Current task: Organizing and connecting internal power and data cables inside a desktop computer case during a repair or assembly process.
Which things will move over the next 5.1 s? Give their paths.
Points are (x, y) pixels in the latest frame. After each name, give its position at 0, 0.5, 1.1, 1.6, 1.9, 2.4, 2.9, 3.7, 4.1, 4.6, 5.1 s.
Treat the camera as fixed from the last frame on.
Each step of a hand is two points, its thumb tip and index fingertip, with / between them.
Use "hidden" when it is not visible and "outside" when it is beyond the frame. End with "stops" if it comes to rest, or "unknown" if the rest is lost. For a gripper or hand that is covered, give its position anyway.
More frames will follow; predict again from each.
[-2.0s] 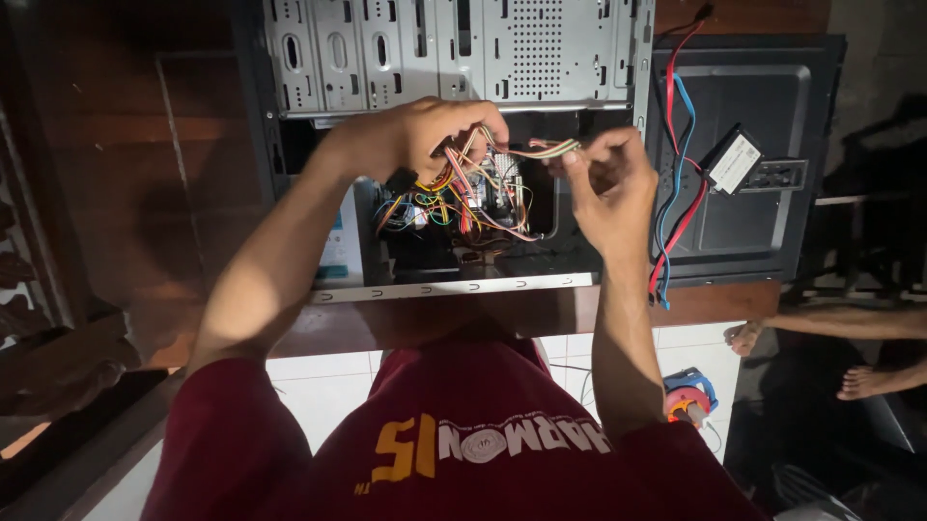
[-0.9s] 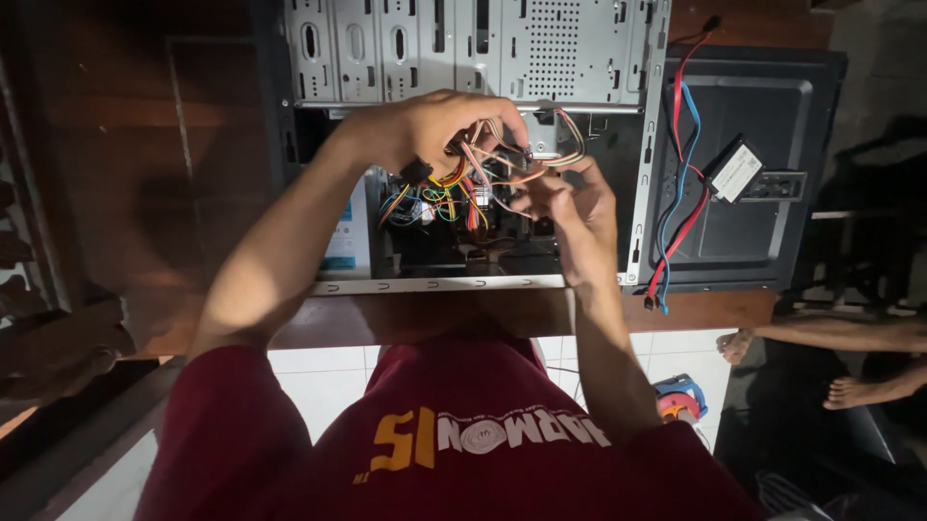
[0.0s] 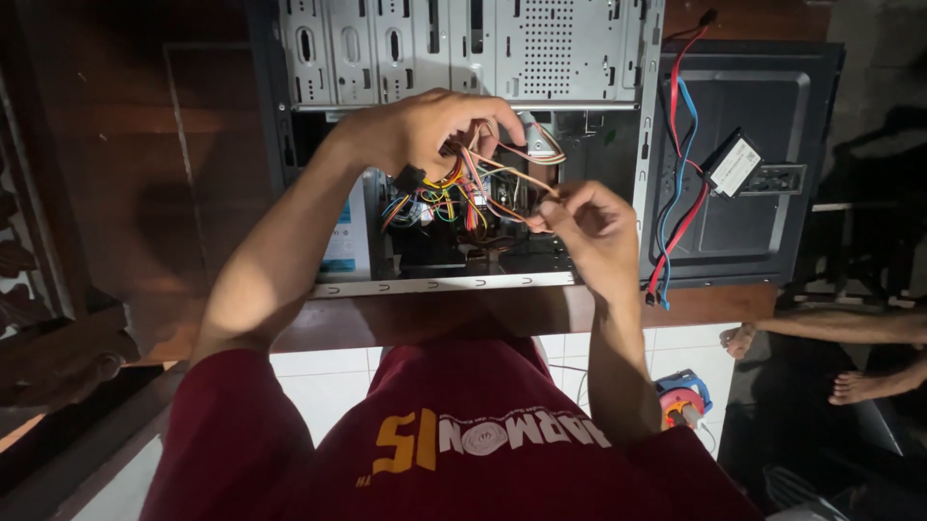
bundle of multicolored power wires: (442, 179) (442, 176) (443, 171) (443, 169) (441, 172) (438, 164) (435, 160) (437, 163) (437, 163) (442, 165) (449, 177)
thin orange and white cable: (524, 177) (533, 200) (532, 195) (525, 176) (550, 155) (561, 175) (576, 193) (613, 122) (613, 111) (583, 146) (575, 141)
striped ribbon cable with black connector: (550, 146) (549, 150) (544, 143) (545, 126) (553, 130) (545, 124) (543, 122) (544, 123) (541, 122) (548, 124) (535, 122)
left hand: (446, 166)/(514, 146) (450, 153)/(517, 146) (484, 166)/(515, 143) (487, 151)/(515, 128) (477, 171)/(517, 141) (487, 135)/(505, 130) (476, 122)/(505, 125) (486, 129)/(501, 119) (484, 127)/(509, 132) (477, 119)/(478, 159) (449, 144)/(489, 158)
right hand: (544, 207)/(555, 220) (543, 223)/(537, 201) (541, 205)/(537, 212) (507, 225)/(506, 208) (555, 189)/(558, 187) (609, 236)/(601, 189) (651, 260)/(642, 236) (605, 201)/(626, 148) (599, 174)/(628, 141) (572, 194)/(569, 183) (546, 180)/(538, 181)

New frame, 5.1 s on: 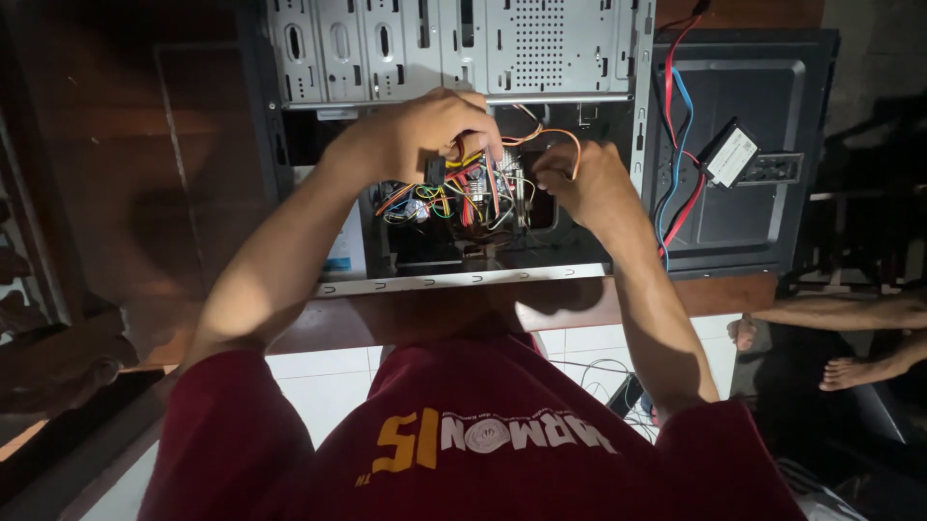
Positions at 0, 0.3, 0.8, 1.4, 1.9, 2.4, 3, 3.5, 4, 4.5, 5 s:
bundle of multicolored power wires: (442, 174) (449, 182) (449, 187) (466, 197) stops
thin orange and white cable: (568, 135) (563, 128) (556, 126) (562, 185) (552, 180) (538, 178) hidden hidden hidden hidden hidden
left hand: (441, 141)/(482, 153) (438, 149)/(500, 153) (438, 180)/(493, 163) (544, 213)/(561, 181) (557, 195)/(556, 189) (543, 185)/(541, 188) (540, 147)/(538, 161) (524, 152)/(531, 153) (528, 158)/(533, 151) (528, 160)/(532, 159) (521, 149)/(533, 144)
right hand: (540, 175)/(532, 176) (548, 175)/(537, 175) (572, 172)/(563, 171) (563, 218)/(578, 161) (567, 199)/(594, 165) (576, 188)/(604, 170) (610, 261)/(627, 257) (595, 250)/(619, 249) (601, 244)/(619, 245) stops

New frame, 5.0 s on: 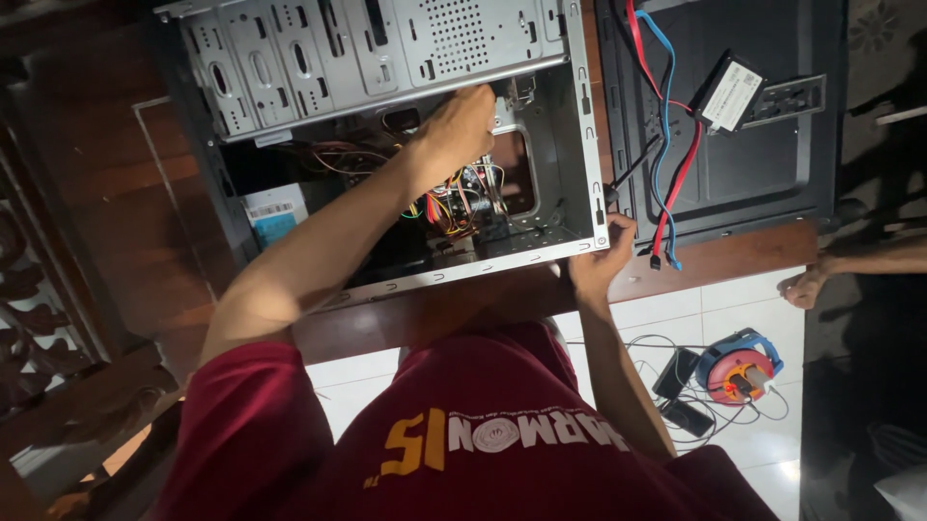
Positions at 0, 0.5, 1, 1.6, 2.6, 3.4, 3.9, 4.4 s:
left hand: (476, 135)/(488, 127) (479, 139)/(492, 139) (472, 124)/(484, 141) (492, 139)/(498, 136) (500, 126)/(506, 120) (504, 151)/(505, 143) (495, 148)/(490, 148) (492, 153)/(485, 157)

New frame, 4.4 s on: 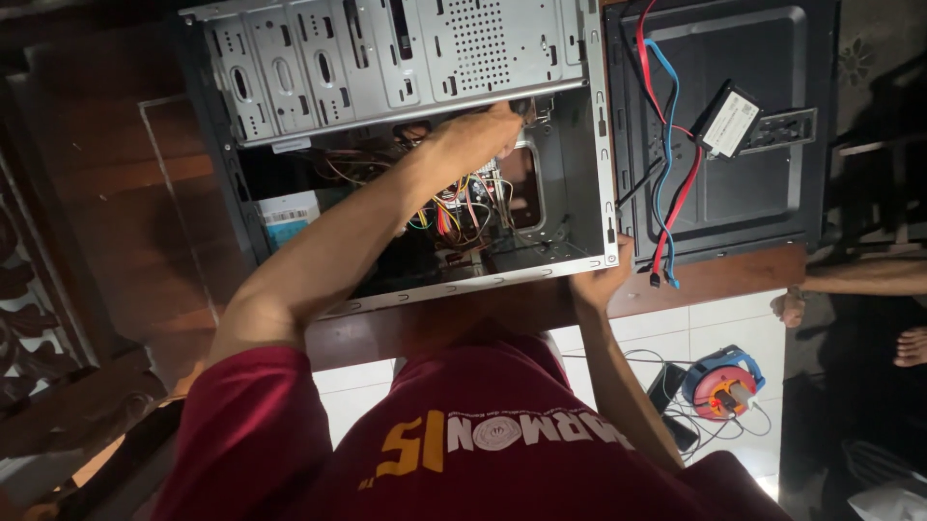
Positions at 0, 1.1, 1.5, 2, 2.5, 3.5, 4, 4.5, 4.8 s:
bundle of multicolored power wires: (445, 205) (445, 205) (445, 205) (445, 205) (445, 205) (407, 204) (412, 206) (404, 213) (391, 216)
striped ribbon cable with black connector: hidden hidden hidden hidden hidden hidden (476, 153) (464, 157) (444, 165)
left hand: (499, 166)/(492, 169) (499, 177)/(503, 154) (501, 176)/(503, 145) (504, 156)/(508, 137) (517, 163)/(510, 151) (434, 166)/(449, 129) (462, 172)/(454, 169) (433, 187)/(433, 181) (434, 185)/(414, 170)
right hand: (593, 236)/(598, 237) (589, 238)/(589, 238) (588, 237)/(591, 240) (584, 239)/(588, 241) (580, 238)/(592, 243) (489, 181)/(485, 183) (508, 184)/(497, 149) (476, 171)/(470, 155) (467, 174)/(479, 182)

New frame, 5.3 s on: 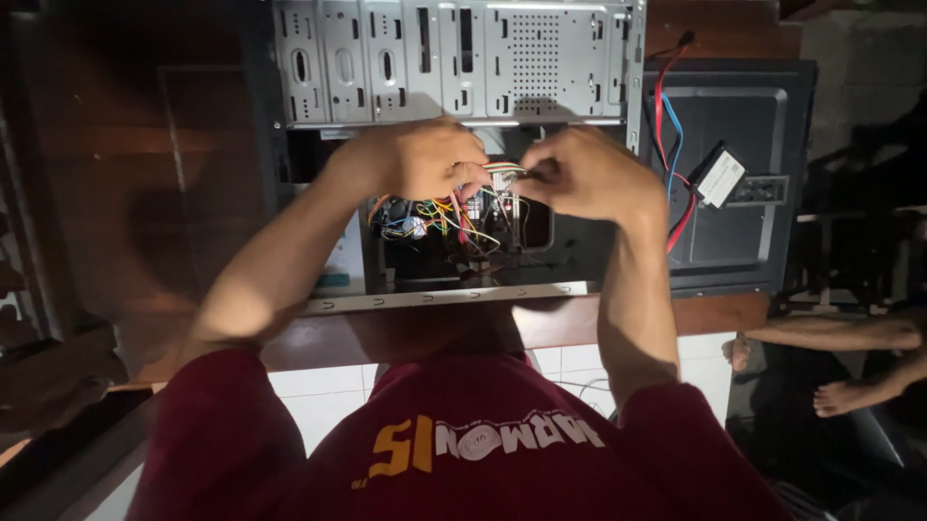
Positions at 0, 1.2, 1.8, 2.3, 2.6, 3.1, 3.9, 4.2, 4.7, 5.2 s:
striped ribbon cable with black connector: (503, 168) (532, 145) (534, 146) (528, 182) (531, 203) (541, 228) (524, 192) (518, 179) (516, 165) (514, 170)
left hand: (488, 173)/(454, 202) (517, 197)/(498, 196) (522, 193)/(494, 200) (506, 189)/(513, 206) (509, 208)/(519, 202) (511, 231)/(507, 223) (491, 223)/(490, 202) (494, 211)/(492, 191) (509, 175)/(488, 185) (482, 186)/(486, 192)
right hand: (516, 190)/(526, 193) (547, 187)/(558, 180) (546, 191)/(558, 181) (538, 220)/(531, 210) (543, 217)/(532, 217) (557, 205)/(541, 195) (548, 204)/(540, 194) (530, 210)/(530, 209) (529, 191)/(540, 184) (536, 182)/(543, 188)

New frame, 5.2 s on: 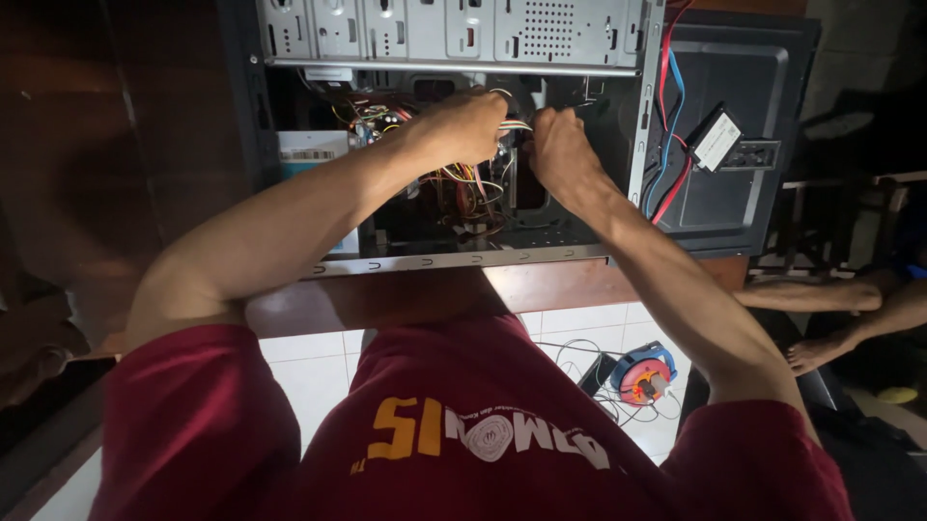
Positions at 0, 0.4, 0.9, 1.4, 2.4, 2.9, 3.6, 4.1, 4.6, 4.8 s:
bundle of multicolored power wires: (446, 174) (445, 173) (444, 176) (443, 173) (463, 183) stops
striped ribbon cable with black connector: (516, 126) (514, 126) (510, 129) (511, 134) (507, 134) (519, 140) (517, 139) (512, 196) (514, 202) (518, 195)
left hand: (485, 143)/(488, 149) (482, 142)/(484, 147) (483, 142)/(486, 138) (493, 149)/(489, 148) (540, 93)/(520, 106) (549, 87)/(517, 68) (541, 42)/(512, 76) (526, 42)/(510, 85) (528, 59)/(512, 114) (524, 65)/(495, 143)
right hand: (535, 141)/(543, 147) (553, 144)/(557, 148) (546, 136)/(549, 145) (547, 140)/(543, 142) (570, 157)/(565, 148) (556, 162)/(538, 167) (555, 156)/(553, 160) (544, 231)/(539, 221) (546, 228)/(534, 224) (540, 220)/(527, 220)

